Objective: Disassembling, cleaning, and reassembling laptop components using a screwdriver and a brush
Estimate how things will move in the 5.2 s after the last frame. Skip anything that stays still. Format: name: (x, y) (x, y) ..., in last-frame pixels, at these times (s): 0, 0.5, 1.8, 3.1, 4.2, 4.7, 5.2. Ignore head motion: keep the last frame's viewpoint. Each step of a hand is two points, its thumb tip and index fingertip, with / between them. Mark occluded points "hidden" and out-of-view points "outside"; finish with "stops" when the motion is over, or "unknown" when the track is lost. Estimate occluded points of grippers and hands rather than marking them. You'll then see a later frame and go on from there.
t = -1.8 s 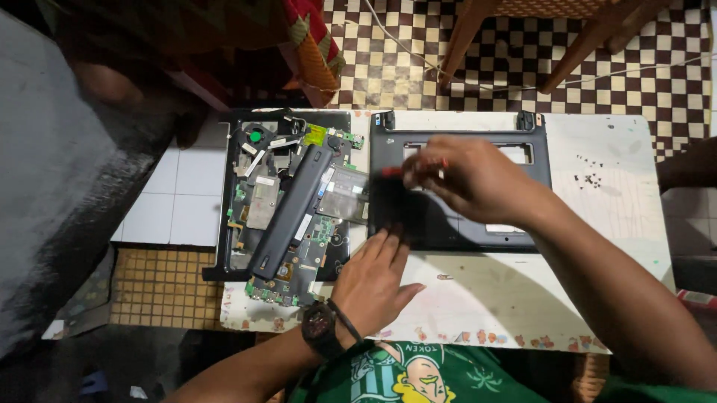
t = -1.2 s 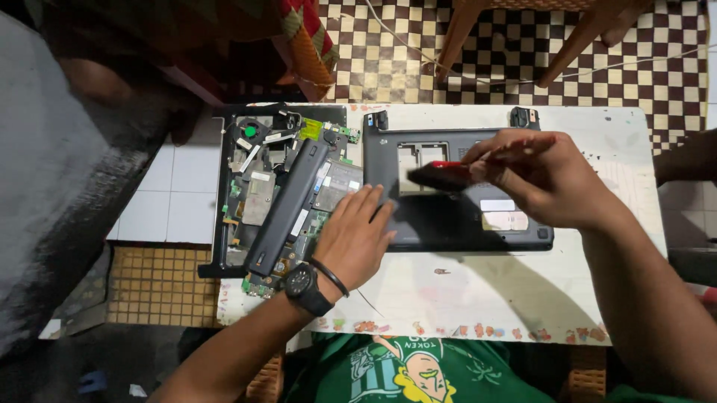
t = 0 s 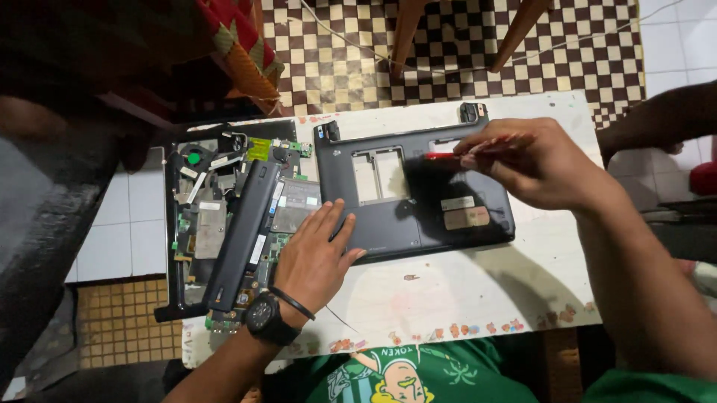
red-handled paintbrush: (462, 154) (489, 103) (497, 254) (418, 269) (452, 274) (424, 248) (502, 206)
left hand: (362, 251)/(351, 215) (362, 251)/(352, 215) (361, 250)/(352, 215) (313, 245)/(349, 215) (329, 237)/(346, 220) (334, 242)/(348, 218) (343, 245)/(345, 217)
right hand: (473, 163)/(458, 151) (493, 116)/(488, 101) (506, 265)/(491, 255) (425, 279)/(413, 264) (457, 279)/(448, 273) (431, 251)/(421, 248) (519, 192)/(512, 196)

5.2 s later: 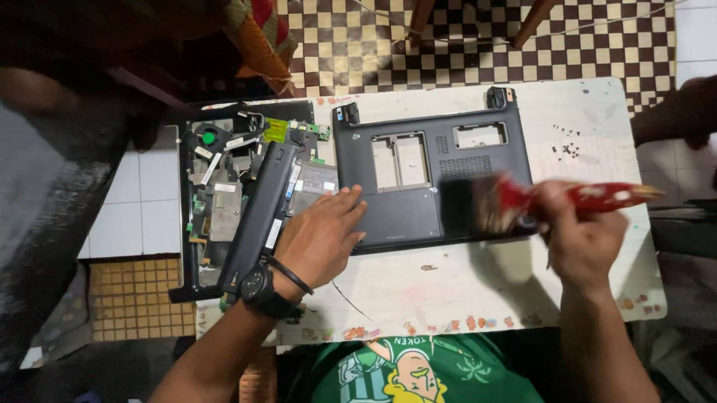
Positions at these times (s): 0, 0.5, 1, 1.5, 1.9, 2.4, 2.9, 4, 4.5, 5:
red-handled paintbrush: (532, 199) (537, 189) (529, 194) (523, 199) (545, 162) (539, 165) (526, 180) (538, 173) (532, 190) (528, 195)
left hand: (360, 234)/(363, 205) (367, 247)/(365, 203) (365, 248)/(364, 204) (372, 249)/(367, 203) stops
right hand: (552, 185)/(543, 189) (558, 173)/(550, 178) (548, 176)/(537, 183) (542, 179)/(533, 181) (567, 149)/(561, 157) (561, 147)/(550, 155) (547, 161)/(541, 166) (560, 152)/(553, 161) (554, 165)/(544, 172) (552, 173)/(546, 178)

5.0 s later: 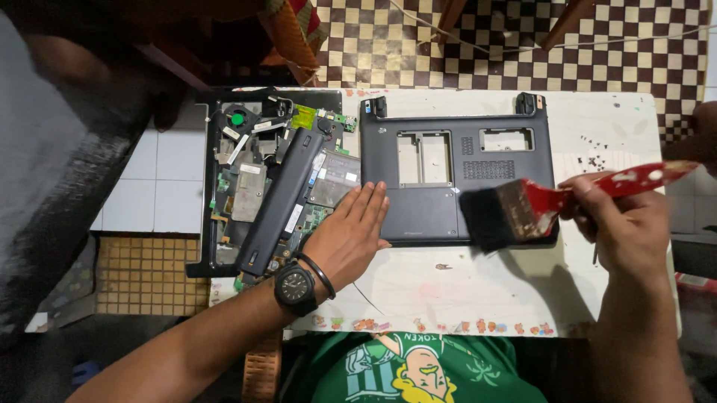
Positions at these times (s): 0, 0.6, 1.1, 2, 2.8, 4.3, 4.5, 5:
red-handled paintbrush: (555, 201) (567, 192) (547, 212) (561, 188) (556, 188) (512, 195) (514, 177) (499, 190)
right hand: (582, 181)/(574, 186) (590, 168)/(579, 178) (568, 191)/(560, 192) (589, 167)/(579, 179) (583, 170)/(572, 178) (528, 208)/(515, 191) (525, 189)/(507, 175) (503, 202)/(492, 196)

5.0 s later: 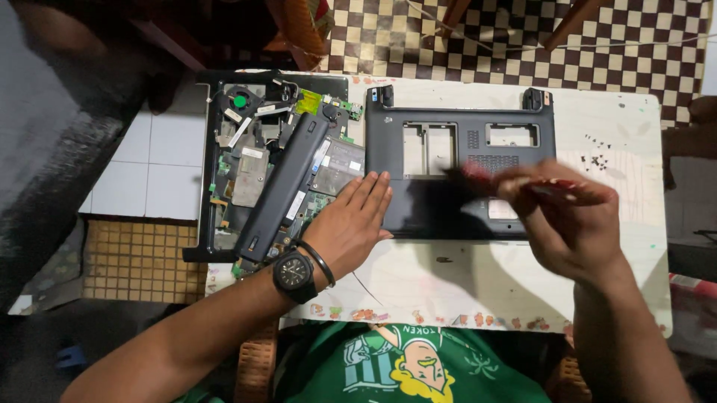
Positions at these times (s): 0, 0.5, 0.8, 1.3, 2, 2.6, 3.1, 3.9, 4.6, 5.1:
red-handled paintbrush: (510, 182) (480, 208) (475, 212) (482, 158) (409, 164) (503, 209) (506, 186) (530, 134) (554, 254) (575, 233)
left hand: (391, 233)/(391, 189) (391, 234)/(390, 188) (392, 234)/(391, 189) (390, 234)/(392, 190) (393, 234)/(387, 207) (392, 235)/(385, 197) stops
right hand: (513, 194)/(501, 188) (499, 229)/(483, 208) (495, 241)/(478, 207) (485, 179)/(483, 154) (444, 194)/(407, 171) (523, 234)/(507, 211) (513, 210)/(502, 175) (531, 162)/(528, 129) (568, 287)/(549, 256) (577, 254)/(576, 235)

